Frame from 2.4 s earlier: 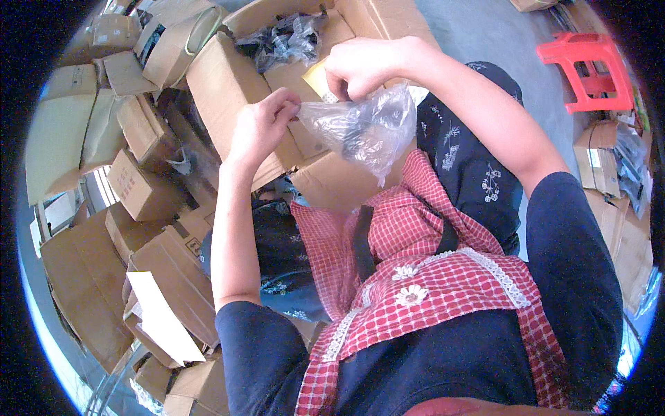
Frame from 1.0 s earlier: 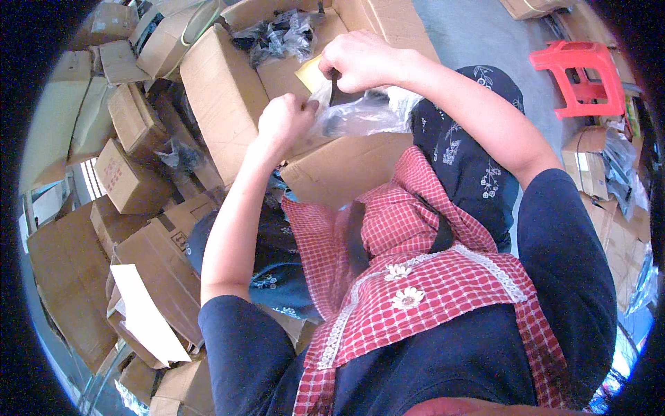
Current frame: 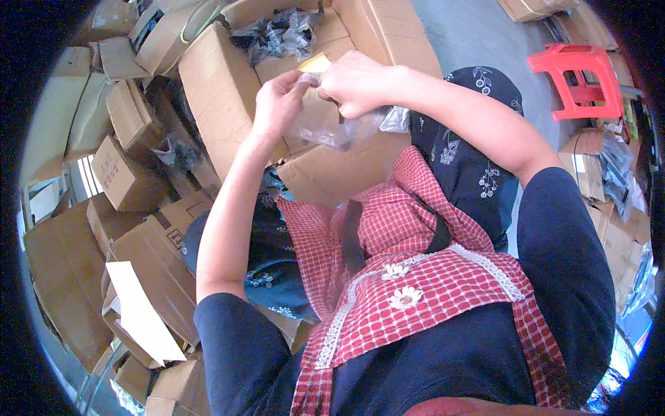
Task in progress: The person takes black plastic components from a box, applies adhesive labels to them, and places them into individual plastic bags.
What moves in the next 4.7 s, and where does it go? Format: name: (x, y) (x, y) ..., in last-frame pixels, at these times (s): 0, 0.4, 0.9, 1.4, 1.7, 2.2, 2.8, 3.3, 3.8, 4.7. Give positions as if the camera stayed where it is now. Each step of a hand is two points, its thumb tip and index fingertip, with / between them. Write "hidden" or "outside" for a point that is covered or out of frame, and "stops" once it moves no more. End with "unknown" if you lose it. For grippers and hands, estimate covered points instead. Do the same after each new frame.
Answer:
clear plastic bag with black parts: (327, 125) (294, 110) (280, 64) (351, 31) (536, 67) (500, 260) (486, 251) hidden hidden hidden
crumpled clear bag of small dark parts: hidden hidden hidden hidden hidden hidden hidden hidden (302, 33) (337, 44)
left hand: (306, 80)/(306, 78) (276, 60)/(301, 54) (240, 57)/(248, 54) (213, 48)/(223, 33) (258, 78)/(264, 72) (267, 126)/(269, 123) (267, 149)/(265, 147) (322, 159)/(320, 156) (324, 117)/(284, 73) (297, 153)/(287, 134)
right hand: (345, 104)/(339, 95) (312, 100)/(305, 79) (321, 34)/(287, 21) outside (540, 70)/(533, 64) (513, 253)/(509, 252) (501, 227)/(497, 225) (382, 16)/(375, 16) (295, 51)/(309, 45) (349, 17)/(341, 17)

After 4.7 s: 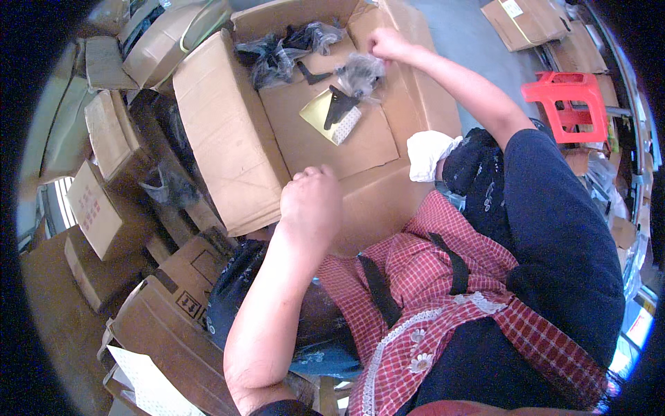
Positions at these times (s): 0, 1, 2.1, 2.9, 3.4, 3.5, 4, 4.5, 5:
stack of black brackets: (340, 105) (326, 109) (302, 114) (332, 74) (322, 59) (322, 57) (307, 149) (296, 204) (295, 212)
black three-armed bracket: hidden (356, 50) (356, 50) (356, 50) (356, 50) (356, 50) (356, 50) (340, 48) (327, 59)
left hand: (331, 204)/(320, 181) (347, 195)/(343, 146) (292, 82)/(316, 84) (303, 58)/(355, 83) (338, 95)/(316, 78) (342, 103)/(312, 77) (315, 109)/(299, 112) (330, 160)/(303, 152) (336, 156)/(302, 142)
right hand: (374, 48)/(366, 46) (332, 102)/(321, 91) (393, 26)/(374, 20) (344, 84)/(348, 79) (341, 80)/(349, 100) (340, 82)/(353, 102) (314, 143)/(338, 162) (351, 47)/(348, 44) (323, 77)/(323, 77)

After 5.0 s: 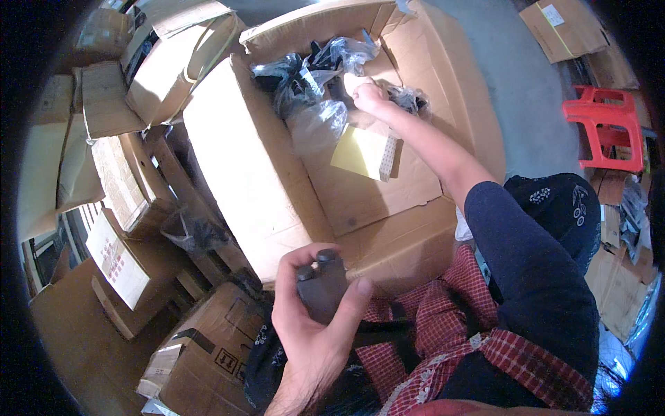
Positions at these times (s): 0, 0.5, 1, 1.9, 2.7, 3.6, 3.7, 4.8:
yellow adhesive label sheet: (365, 153) (365, 153) (365, 153) (365, 153) (365, 153) (365, 153) (365, 153) (354, 182)
stack of black brackets: (323, 286) (312, 298) (338, 247) (356, 182) (356, 203) (384, 208) (385, 207) (194, 201)
black three-armed bracket: (354, 83) (339, 99) (384, 207) hidden hidden hidden hidden hidden
left hand: (363, 285)/(326, 259) (343, 281)/(316, 256) (309, 197)/(337, 186) (274, 217)/(368, 174) (396, 248)/(374, 252) (403, 247)/(390, 242) (405, 247)/(391, 242) (220, 205)/(236, 193)
right hand: (351, 101)/(351, 100) (341, 119)/(334, 115) (408, 202)/(388, 192) (466, 172)/(418, 131) (430, 204)/(379, 164) (363, 201)/(358, 156) (363, 198)/(358, 155) (355, 155)/(333, 130)

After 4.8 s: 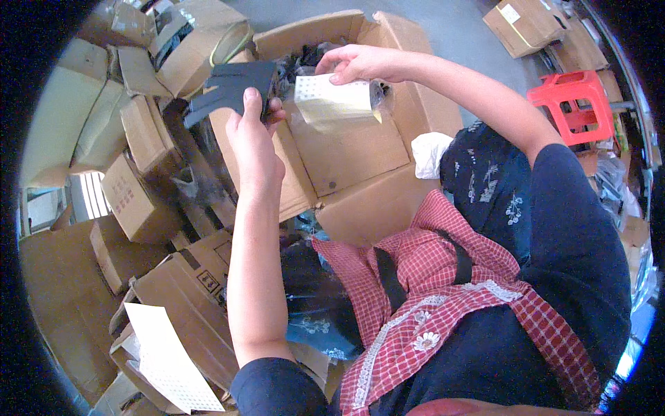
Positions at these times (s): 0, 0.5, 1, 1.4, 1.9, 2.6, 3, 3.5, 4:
yellow adhesive label sheet: (335, 102) (336, 138) (334, 125) (336, 121) (340, 120) (342, 120) (342, 121) (346, 118) (354, 168)
stack of black brackets: (235, 86) (220, 71) (208, 67) (216, 67) (227, 55) (232, 63) (230, 58) (236, 58) (330, 72)
left hand: (252, 88)/(260, 89) (246, 74)/(252, 74) (238, 66)/(246, 71) (241, 66)/(248, 67) (260, 59)/(263, 66) (258, 66)/(266, 69) (263, 59)/(267, 67) (267, 60)/(269, 61) (344, 91)/(342, 96)
right hand: (336, 88)/(322, 79) (322, 82)/(312, 100) (340, 114)/(319, 113) (333, 117)/(327, 102) (339, 108)/(342, 94) (344, 93)/(345, 83) (346, 104)/(344, 96) (348, 113)/(348, 104) (368, 75)/(364, 71)

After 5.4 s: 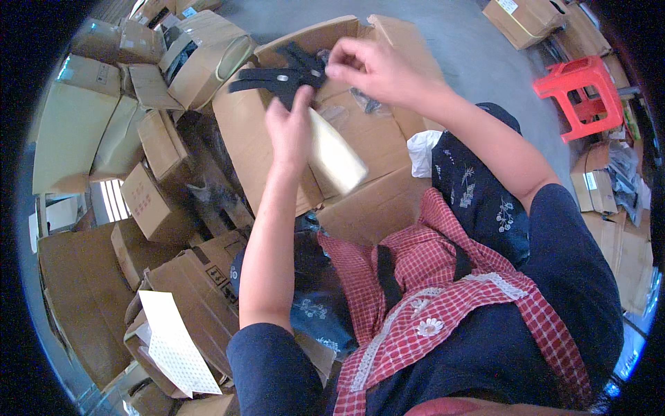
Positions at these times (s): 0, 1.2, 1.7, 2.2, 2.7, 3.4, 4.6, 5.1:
yellow adhesive label sheet: (335, 154) (295, 127) (298, 137) (343, 183) (351, 175) (344, 178) (349, 191) (359, 194)
stack of black brackets: (286, 78) (220, 82) (239, 89) (321, 93) (310, 88) (305, 92) (355, 100) (357, 101)
left hand: (307, 90)/(308, 96) (246, 78)/(247, 79) (262, 89)/(267, 93) (337, 106)/(340, 107) (327, 100)/(331, 97) (334, 102)/(333, 101) (368, 122)/(359, 122) (368, 121)/(361, 123)
right hand: (326, 82)/(334, 71) (330, 115)/(328, 101) (329, 146)/(323, 137) (338, 72)/(336, 33) (336, 70)/(333, 22) (345, 79)/(314, 57) (338, 88)/(326, 46) (348, 85)/(331, 49)

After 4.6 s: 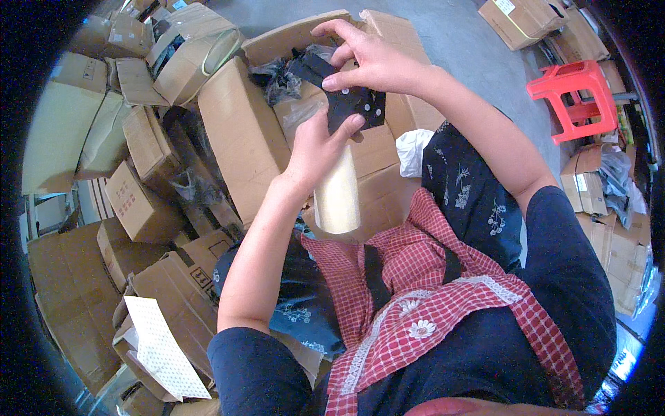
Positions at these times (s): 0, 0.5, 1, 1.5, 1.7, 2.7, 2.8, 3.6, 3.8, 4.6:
yellow adhesive label sheet: (337, 190) (347, 193) (351, 198) (343, 205) (349, 203) (341, 195) (340, 196) (342, 199) (352, 189) (328, 191)
stack of black brackets: (345, 96) (347, 97) (355, 109) (352, 109) (358, 109) (350, 108) (347, 107) (344, 120) (326, 95) (325, 81)
left hand: (358, 119)/(349, 119) (359, 118)/(351, 119) (367, 126)/(357, 126) (368, 139)/(362, 139) (375, 139)/(369, 142) (355, 134)/(347, 135) (352, 135)/(345, 135) (357, 136)/(351, 138) (348, 114)/(347, 119) (342, 99)/(345, 105)
right hand: (327, 83)/(317, 38) (339, 80)/(322, 42) (336, 85)/(316, 51) (337, 105)/(309, 66) (349, 105)/(308, 70) (349, 92)/(323, 55) (346, 89)/(325, 55) (334, 100)/(332, 82) (348, 36)/(355, 20) (349, 75)/(343, 69)

